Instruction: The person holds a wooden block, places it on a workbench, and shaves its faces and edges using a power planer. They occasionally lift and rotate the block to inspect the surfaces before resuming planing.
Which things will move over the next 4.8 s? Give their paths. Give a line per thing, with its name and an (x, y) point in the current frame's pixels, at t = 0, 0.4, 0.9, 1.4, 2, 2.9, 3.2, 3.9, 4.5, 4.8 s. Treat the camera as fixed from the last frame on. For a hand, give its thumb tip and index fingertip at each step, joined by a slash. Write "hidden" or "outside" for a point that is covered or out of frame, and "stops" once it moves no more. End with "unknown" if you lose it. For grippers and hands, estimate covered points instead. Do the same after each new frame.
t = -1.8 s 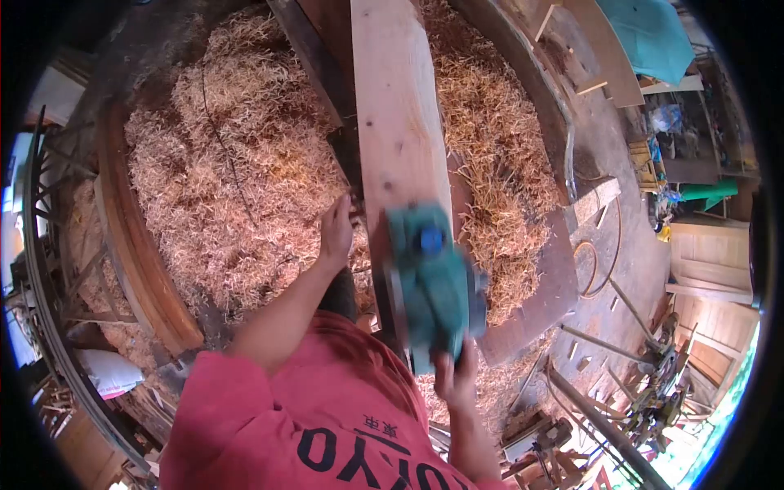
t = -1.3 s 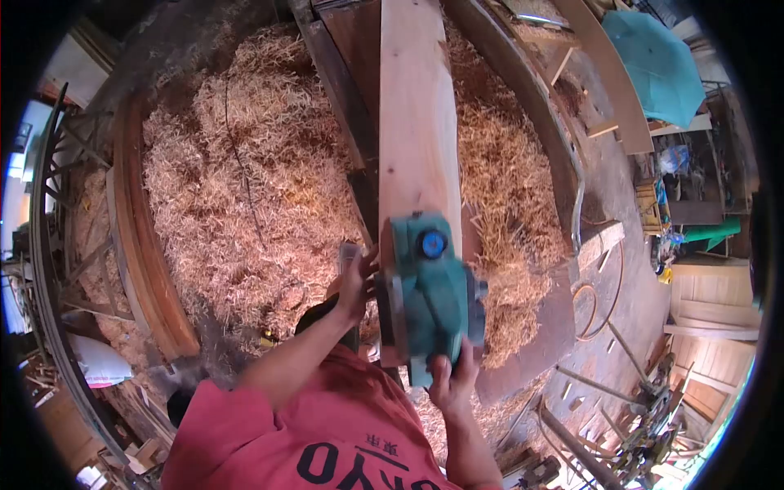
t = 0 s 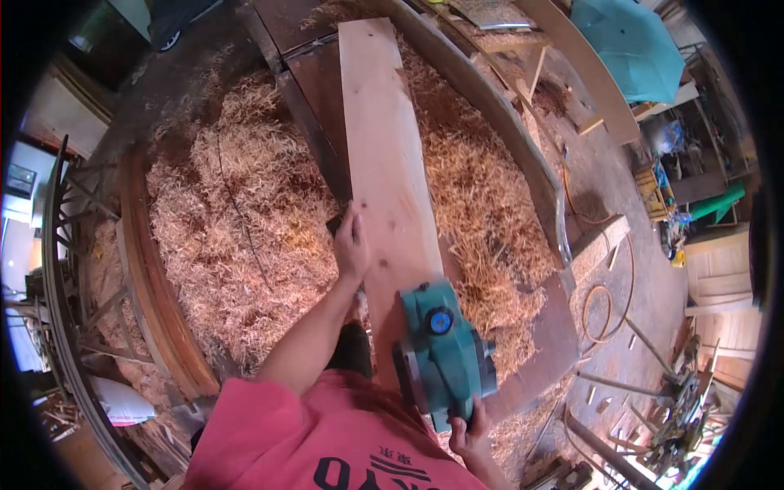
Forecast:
pale wooden plank: (390, 190) (368, 131) (382, 157) (392, 187) (386, 227) (266, 489) outside outside hidden hidden
teal electric hand planer: (443, 353) (408, 146) (387, 59) (462, 387) (519, 375) outside stops
left hand: (358, 216)/(352, 203) (356, 216)/(354, 203) (359, 217)/(353, 205) (366, 294)/(362, 285) (390, 366)/(376, 344) outside/(383, 484) outside outside unknown
right hand: (451, 418)/(468, 390) (422, 161)/(432, 151) (392, 49)/(398, 49) (472, 432)/(478, 414) (529, 390)/(539, 371) outside outside outside unknown

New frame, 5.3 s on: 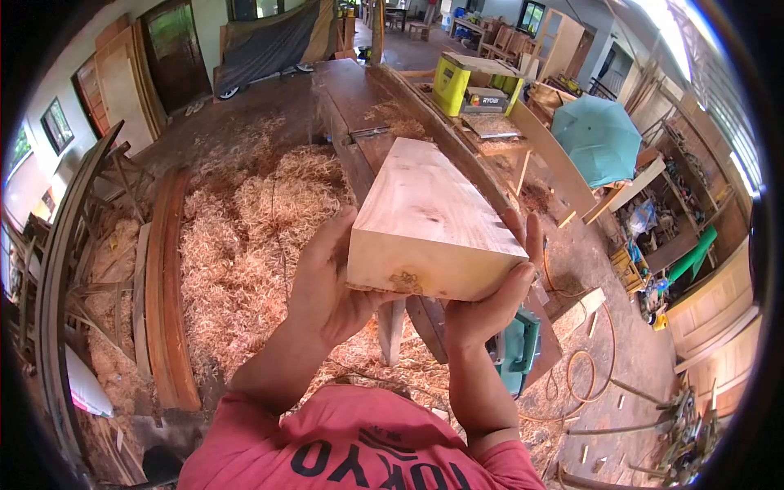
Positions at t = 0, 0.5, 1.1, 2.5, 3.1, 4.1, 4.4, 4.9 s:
pale wooden plank: (430, 208) (429, 209) (445, 207) (423, 240) (459, 230) (454, 234) (449, 233) (444, 226)
teal electric hand planer: (518, 344) (518, 344) (518, 344) (518, 344) (518, 344) (518, 344) (518, 344) (533, 303)
left hand: (343, 210)/(401, 213) (393, 250)/(418, 215) (391, 218)/(427, 205) (399, 332)/(421, 340) (381, 242)/(421, 258) (460, 310)/(438, 292) (466, 284)/(446, 258) (471, 281)/(452, 252)
right hand: (534, 267)/(529, 217) (571, 264)/(542, 217) (578, 260)/(552, 211) (395, 376)/(430, 350) (580, 327)/(490, 290) (475, 360)/(494, 335) (486, 373)/(506, 347) (525, 335)/(527, 331)

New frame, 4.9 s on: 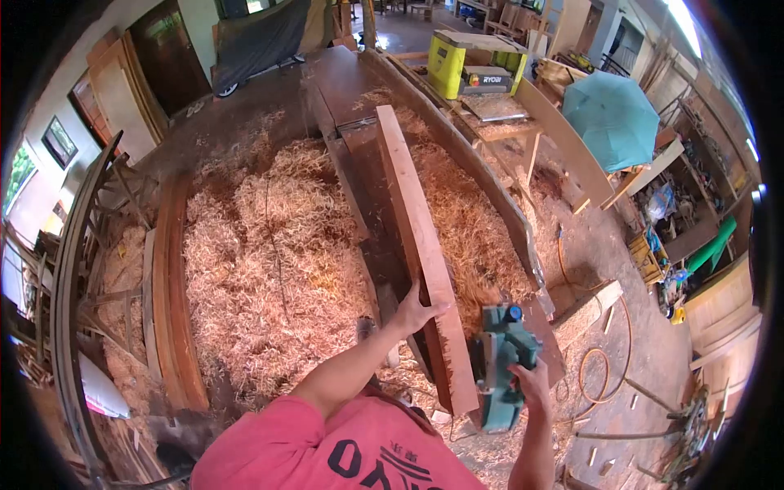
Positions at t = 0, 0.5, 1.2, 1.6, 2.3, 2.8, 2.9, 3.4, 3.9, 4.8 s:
pale wooden plank: (420, 239) (426, 246) (412, 214) (421, 218) (416, 219) (411, 200) (418, 233) (415, 230) (433, 329) (417, 230)
teal electric hand planer: (506, 361) (492, 432) (430, 253) (437, 279) (442, 332) (436, 250) (445, 298) (447, 360) (427, 213) (453, 377)
left hand: (449, 306)/(432, 268) (440, 272)/(425, 244) (389, 224)/(407, 227) (399, 217)/(399, 217) (420, 191)/(413, 157) (414, 184)/(405, 159) (413, 186)/(405, 159) (411, 186)/(406, 160) (412, 145)/(406, 159) (419, 201)/(409, 163)
right hand: (515, 366)/(517, 360) (494, 476)/(501, 461) (427, 266)/(438, 257) (443, 286)/(445, 297) (450, 365)/(452, 370) (442, 243)/(443, 263) (452, 321)/(451, 322) (461, 405)/(459, 399) (427, 178)/(426, 200) (448, 428)/(459, 415)

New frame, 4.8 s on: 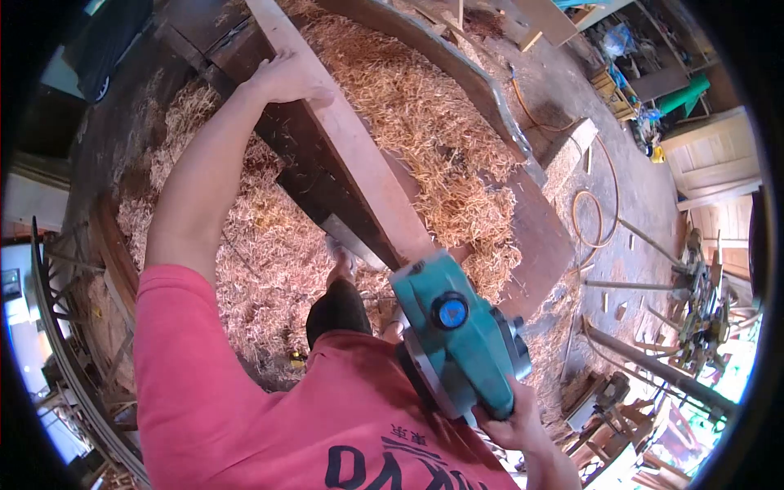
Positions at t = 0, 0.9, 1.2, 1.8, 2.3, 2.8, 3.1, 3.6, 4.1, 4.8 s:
pale wooden plank: (339, 135) (346, 154) (344, 150) (416, 262) (345, 145) (311, 80) (283, 20) (319, 75) (306, 50) (299, 41)
teal electric hand planer: (459, 337) (462, 322) (469, 350) (338, 110) (475, 357) (349, 155) (261, 13) (360, 160) (301, 51) (271, 7)
left hand: (325, 98)/(293, 53) (310, 83)/(290, 52) (309, 84)/(291, 51) (276, 53)/(279, 55) (302, 74)/(281, 55) (252, 67)/(269, 71) (262, 56)/(275, 58) (248, 4)/(257, 6) outside (257, 11)/(263, 8)
right hand: (473, 413)/(481, 391) (488, 394)/(482, 370) (503, 429)/(497, 403) (314, 61)/(330, 94) (509, 431)/(501, 411) (376, 193)/(381, 206) (262, 3)/(273, 18) (344, 197)/(363, 190) (281, 63)/(298, 64) (270, 2)/(279, 13)

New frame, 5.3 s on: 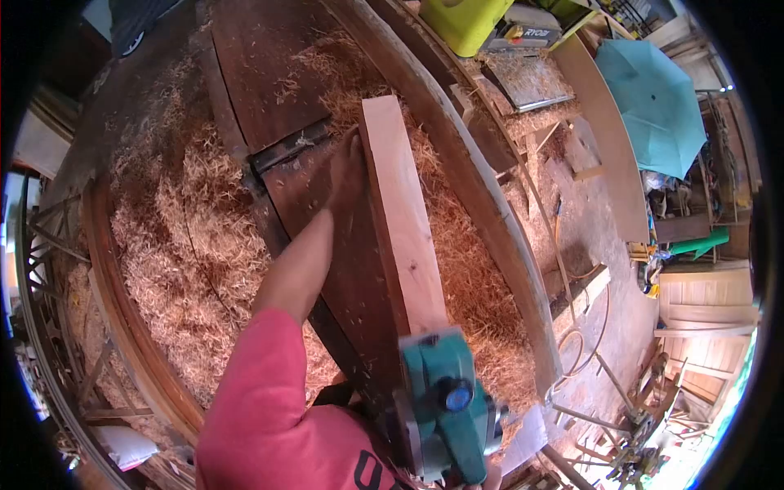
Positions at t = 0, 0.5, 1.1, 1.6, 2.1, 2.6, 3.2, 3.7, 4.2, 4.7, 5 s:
pale wooden plank: (412, 263) (419, 313) (401, 314) (407, 338) (422, 424) (461, 487) (437, 420) (421, 399) outside outside outside
teal electric hand planer: (447, 410) (391, 143) (463, 468) outside (470, 458) outside outside outside outside outside outside
left hand: (357, 137)/(365, 127) (364, 139)/(362, 127) (400, 196)/(374, 151) (427, 237)/(401, 188) (399, 192)/(389, 181) outside (457, 415)/(438, 368) (465, 399)/(432, 364) outside outside outside/(429, 479)
right hand: (470, 486)/(455, 475) (404, 68)/(396, 118) outside outside (461, 470)/(471, 444) outside outside outside outside outside outside

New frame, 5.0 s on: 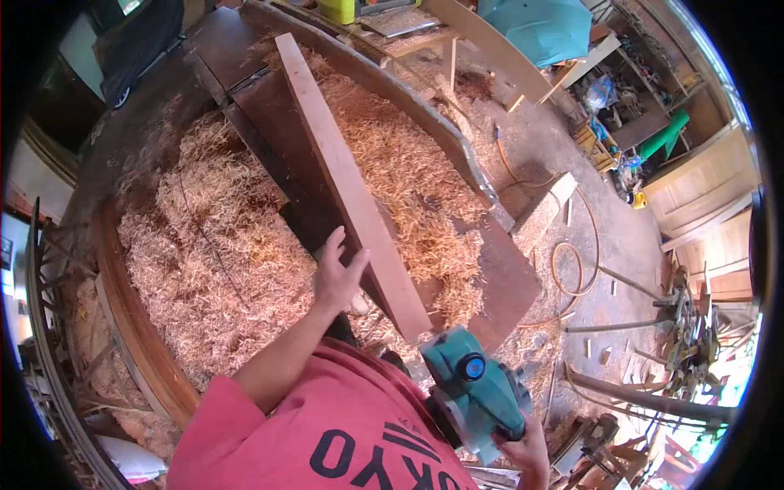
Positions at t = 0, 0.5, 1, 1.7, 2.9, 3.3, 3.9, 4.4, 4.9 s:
pale wooden plank: (347, 196) (343, 204) (259, 275) (262, 252) (248, 269) (243, 256) (268, 255) (234, 226) (235, 138)
teal electric hand planer: (478, 394) (486, 333) (478, 337) (482, 339) (485, 332) (480, 334) (471, 340) (463, 328) (431, 241)
left hand: (366, 252)/(341, 229) (415, 286)/(359, 255) (168, 343)/(227, 254) (159, 317)/(219, 229) (161, 323)/(215, 258) (155, 310)/(212, 238) (188, 298)/(265, 242) (254, 359)/(229, 336) (164, 307)/(160, 291)
right hand: (493, 434)/(495, 420) (489, 338)/(488, 323) (486, 321)/(486, 311) (486, 323)/(486, 311) (485, 323)/(486, 312) (483, 322)/(484, 310) (484, 323)/(484, 313) (482, 290)/(508, 262) (367, 112)/(359, 69)

